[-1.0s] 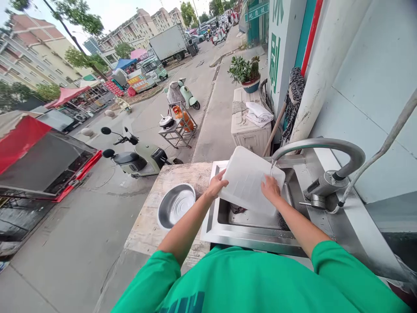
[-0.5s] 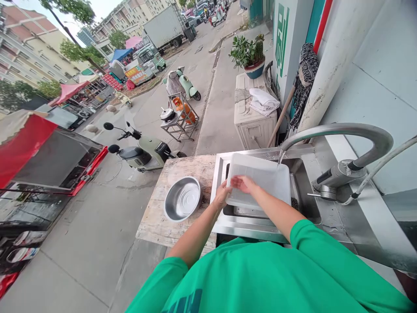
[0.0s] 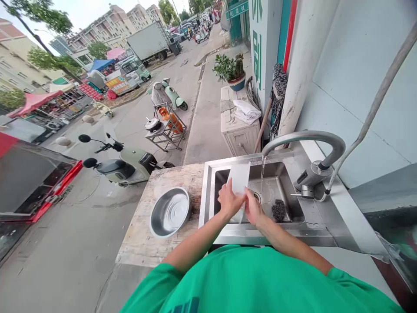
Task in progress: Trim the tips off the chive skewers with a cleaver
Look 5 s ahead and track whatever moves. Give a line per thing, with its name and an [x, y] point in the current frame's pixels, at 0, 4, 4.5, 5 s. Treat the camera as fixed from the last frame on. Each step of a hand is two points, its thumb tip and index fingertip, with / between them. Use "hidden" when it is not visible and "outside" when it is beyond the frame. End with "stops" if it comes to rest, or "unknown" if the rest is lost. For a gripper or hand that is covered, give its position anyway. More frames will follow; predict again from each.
white plastic tub: [238, 186] hidden [236, 187] [233, 177]

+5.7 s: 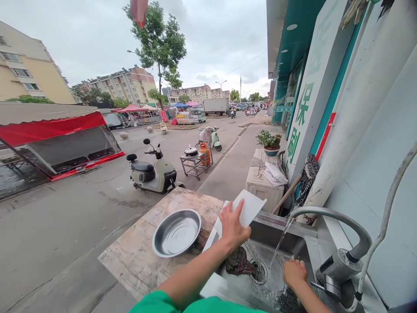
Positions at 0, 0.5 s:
white plastic tub: [244, 213] [235, 215]
left hand: [246, 229]/[242, 200] [237, 224]/[230, 196]

